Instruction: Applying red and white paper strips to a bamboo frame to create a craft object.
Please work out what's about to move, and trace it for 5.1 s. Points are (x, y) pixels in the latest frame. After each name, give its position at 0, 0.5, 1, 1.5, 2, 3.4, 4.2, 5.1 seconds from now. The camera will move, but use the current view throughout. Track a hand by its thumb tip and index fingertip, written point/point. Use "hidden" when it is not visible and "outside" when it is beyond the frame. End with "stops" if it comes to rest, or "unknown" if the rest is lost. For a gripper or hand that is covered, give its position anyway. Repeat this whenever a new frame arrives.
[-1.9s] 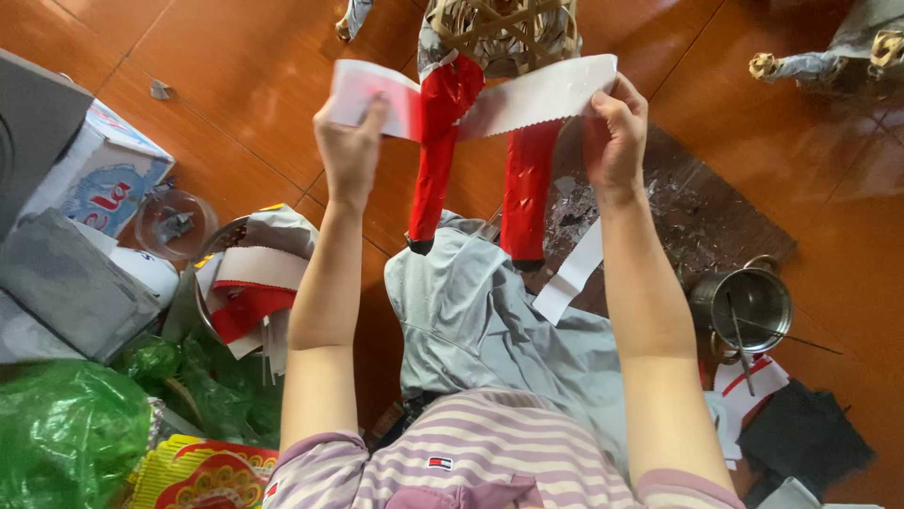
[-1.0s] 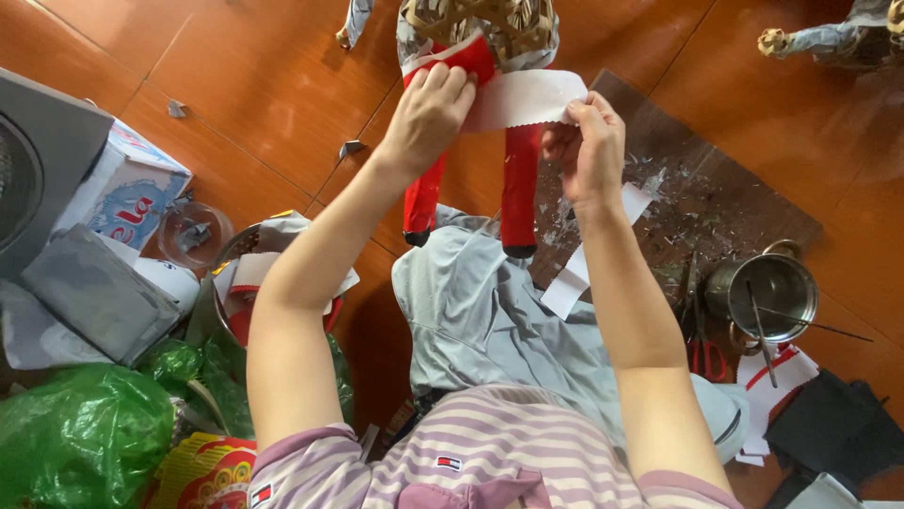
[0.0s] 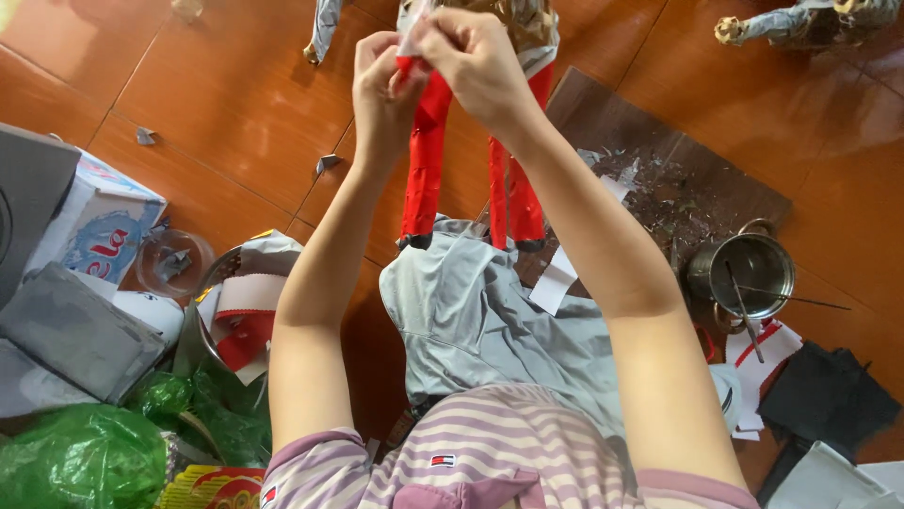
bamboo horse frame with red legs: (476, 96) (491, 105) (497, 104) (481, 111) (481, 114) (471, 115) (476, 123) (460, 145)
red and white paper strip: (414, 49) (426, 64) (420, 69) (428, 78) (432, 90) (423, 92) (432, 96) hidden
red and white paper strip: (564, 266) (564, 266) (564, 266) (564, 266) (564, 266) (564, 266) (564, 266) (591, 230)
thin glue brush: (744, 311) (744, 311) (744, 311) (744, 311) (744, 311) (744, 311) (744, 311) (772, 282)
left hand: (425, 70)/(424, 54) (407, 53)/(418, 53) (386, 58)/(394, 49) (404, 50)/(411, 46) (406, 28)/(395, 21) (367, 26)/(400, 32) (449, 210)/(400, 159) (555, 281)/(531, 260)
right hand: (422, 32)/(412, 51) (468, 73)/(479, 41) (494, 64)/(483, 54) (472, 76)/(463, 67) (465, 81)/(455, 73) (455, 87)/(445, 75) (470, 135)/(518, 77) (763, 313)/(776, 299)

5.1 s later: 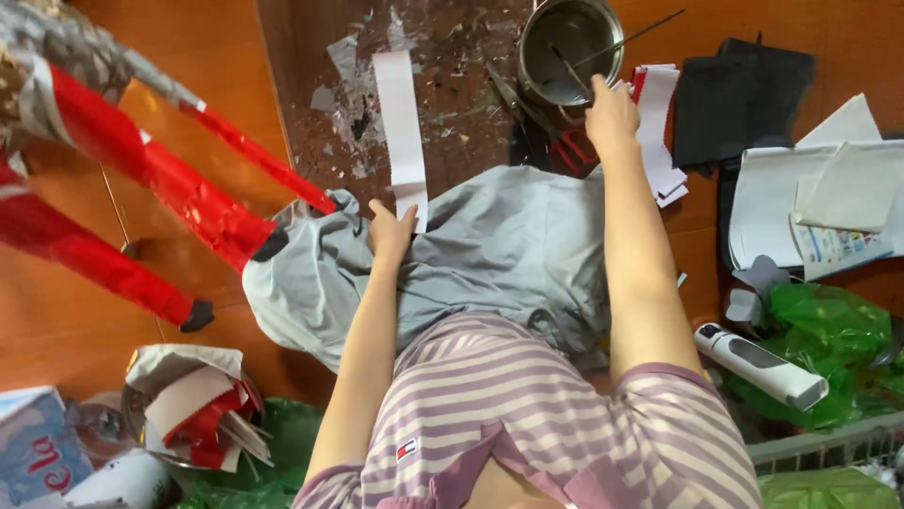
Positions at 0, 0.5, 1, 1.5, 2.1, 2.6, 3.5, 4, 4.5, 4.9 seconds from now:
bamboo horse frame with red legs: (92, 156) (92, 156) (92, 156) (92, 156) (92, 156) (92, 156) (92, 156) (92, 156) (119, 204) (57, 214)
red and white paper strip: (401, 139) (405, 140) (408, 148) (404, 152) (408, 164) (413, 183) (428, 182) (423, 195) (286, 203) (257, 182)
thin glue brush: (573, 75) (495, 114) (423, 150) (439, 211) (455, 194) (404, 131) (601, 120) stops
left hand: (413, 207)/(378, 204) (410, 213)/(411, 200) (415, 220)/(419, 205) (414, 203)/(421, 189) (408, 208)/(425, 199) (420, 245)/(433, 236) (431, 188)/(426, 165) (255, 233)/(268, 203) (249, 267)/(277, 225) (219, 183)/(263, 141)
right hand: (595, 104)/(598, 82) (513, 150)/(502, 143) (461, 188)/(447, 163) (485, 242)/(472, 226) (496, 236)/(482, 208) (440, 163)/(428, 146) (461, 200)/(450, 189) (439, 187)/(429, 176) (304, 151)/(298, 151) (288, 158)/(271, 155)

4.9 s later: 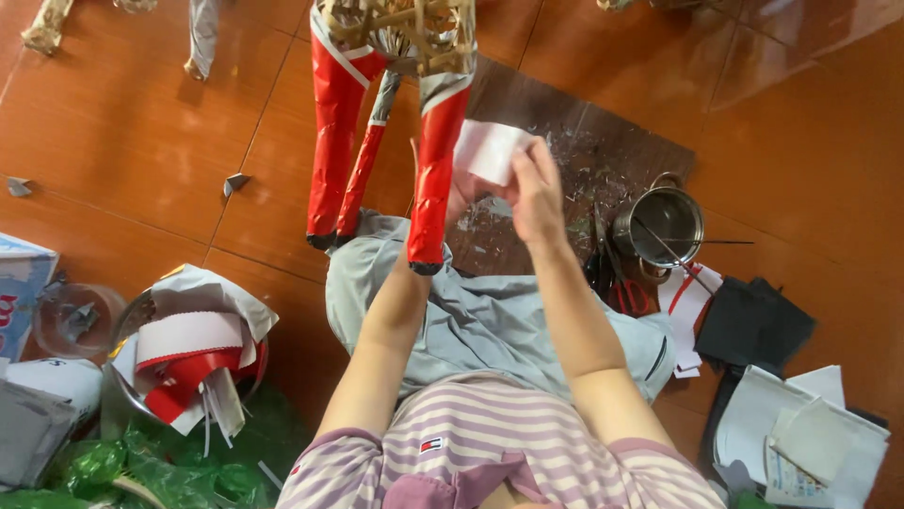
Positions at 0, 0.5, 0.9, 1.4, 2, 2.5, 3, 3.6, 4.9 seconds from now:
bamboo horse frame with red legs: (391, 99) (391, 99) (391, 99) (391, 99) (391, 99) (405, 72) (403, 72) (409, 75) (410, 129)
red and white paper strip: (487, 150) (445, 102) (422, 95) (431, 101) (433, 84) (460, 78) (456, 79) (453, 82) hidden
left hand: (424, 143)/(474, 132) (427, 102)/(447, 101) (435, 112)/(448, 125) (414, 111)/(425, 93) (462, 114)/(449, 80) (464, 121)/(467, 49) (473, 113)/(463, 47) (476, 138)/(408, 71) (371, 226)/(360, 181)
right hand: (519, 145)/(505, 138) (486, 70)/(485, 90) (442, 61)/(450, 81) (443, 148)/(452, 117) (487, 113)/(476, 88) (477, 69)/(469, 71) (449, 72)/(444, 73) (484, 40)/(488, 9) (455, 245)/(469, 178)

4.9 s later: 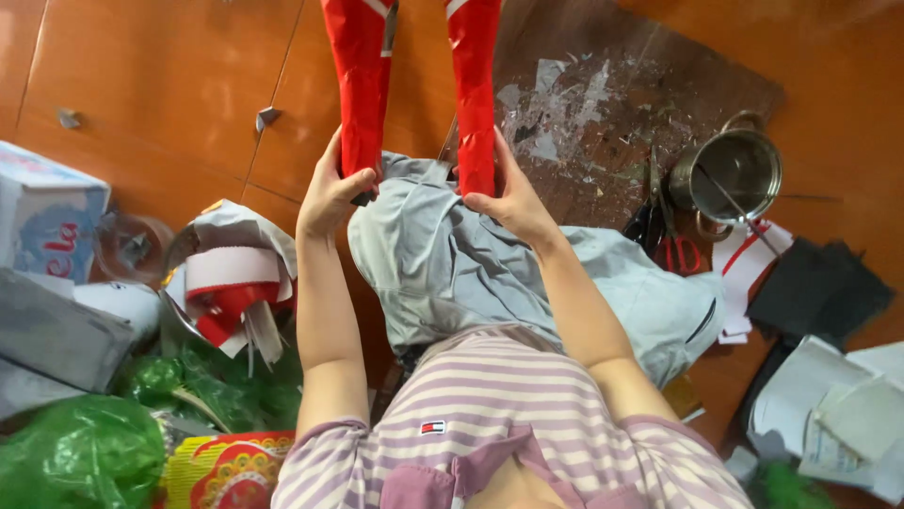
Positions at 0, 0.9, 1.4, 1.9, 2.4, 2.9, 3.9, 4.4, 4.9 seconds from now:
bamboo horse frame with red legs: (417, 64) (368, 67) stops
bunch of red and white paper strips: (232, 273) (227, 302) (227, 292) (238, 272) (429, 251) (604, 154) (618, 143) stops
stack of red and white paper strips: hidden hidden hidden hidden (228, 278) (231, 258) (369, 239) (499, 205) (501, 197)
loose red and white paper strips: hidden hidden hidden hidden hidden hidden (182, 297) (205, 277) hidden
left hand: (375, 176)/(364, 123) (228, 306)/(223, 304) (220, 271)/(227, 284) (220, 266)/(232, 275) (418, 279)/(423, 283) (277, 258)/(237, 236) (413, 240)/(411, 235) (191, 291)/(166, 280) (180, 288)/(169, 274)
right hand: (464, 202)/(486, 124) (539, 178)/(542, 162) (528, 182)/(523, 175) (471, 211)/(463, 205) (467, 224)/(451, 207) (610, 164)/(638, 139) (410, 238)/(406, 189) (509, 206)/(503, 183) (510, 197)/(503, 176)

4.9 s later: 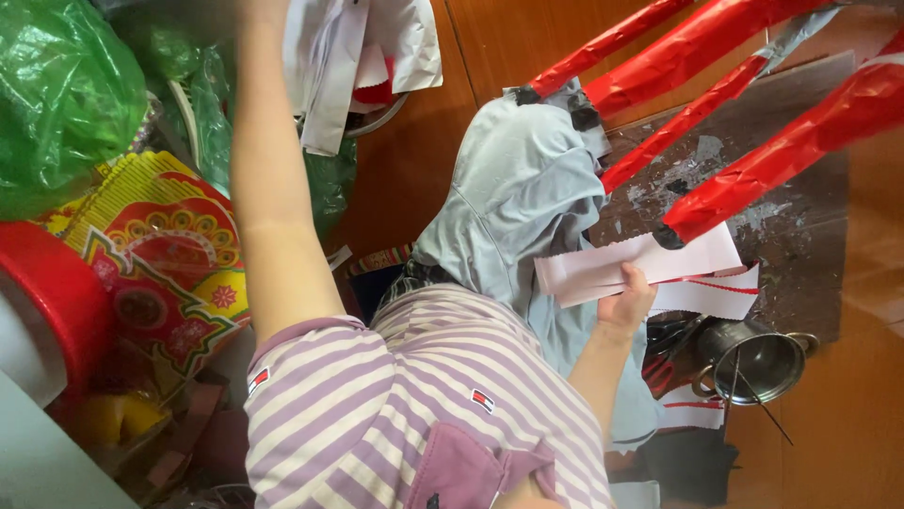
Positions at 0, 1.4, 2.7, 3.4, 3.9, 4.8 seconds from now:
thin glue brush: (733, 382) (733, 382) (733, 382) (745, 370) (724, 359) (640, 252)
stack of red and white paper strips: (638, 264) (691, 291) stops
loose red and white paper strips: hidden (640, 274) (633, 415) (670, 419) stops
red and white paper strip: hidden (620, 235) (647, 203) (612, 224) (674, 211) (615, 203)
left hand: (307, 21)/outside (601, 261)/(625, 248) (598, 218)/(621, 204) (583, 225)/(611, 210) (625, 224)/(664, 190) (582, 226)/(583, 230)
right hand: (629, 263)/(639, 243) (640, 267)/(637, 259) (662, 440)/(686, 435) (726, 387)/(737, 383) (683, 379)/(694, 366) (595, 290)/(609, 274)

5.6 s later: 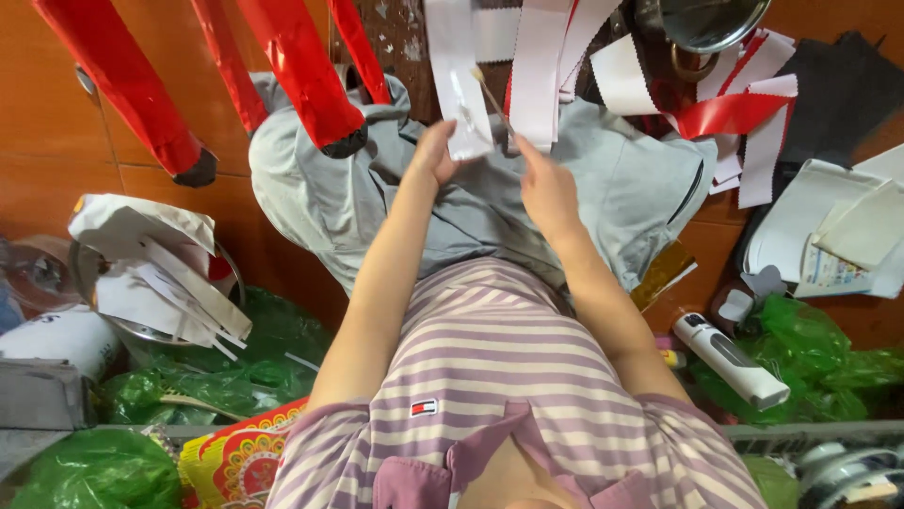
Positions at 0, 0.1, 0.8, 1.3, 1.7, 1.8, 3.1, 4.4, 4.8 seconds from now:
bamboo horse frame with red legs: (226, 71) (226, 71) (226, 71) (226, 71) (226, 71) (226, 71) (226, 71) outside outside
thin glue brush: (496, 107) (480, 72) (474, 57) (526, 142) (683, 110) (651, 157) stops
red and white paper strip: (456, 73) (461, 79) (453, 91) (461, 22) (475, 80) (476, 79) outside outside outside
left hand: (453, 119)/(471, 116) (455, 126)/(471, 123) (452, 134)/(466, 131) (441, 21)/(458, 6) (451, 74)/(476, 55) (454, 79)/(477, 67) outside outside outside
right hand: (527, 175)/(518, 135) (504, 127)/(493, 97) (496, 108)/(486, 77) (535, 174)/(530, 154) (702, 104)/(714, 86) (644, 95)/(694, 35) outside outside outside

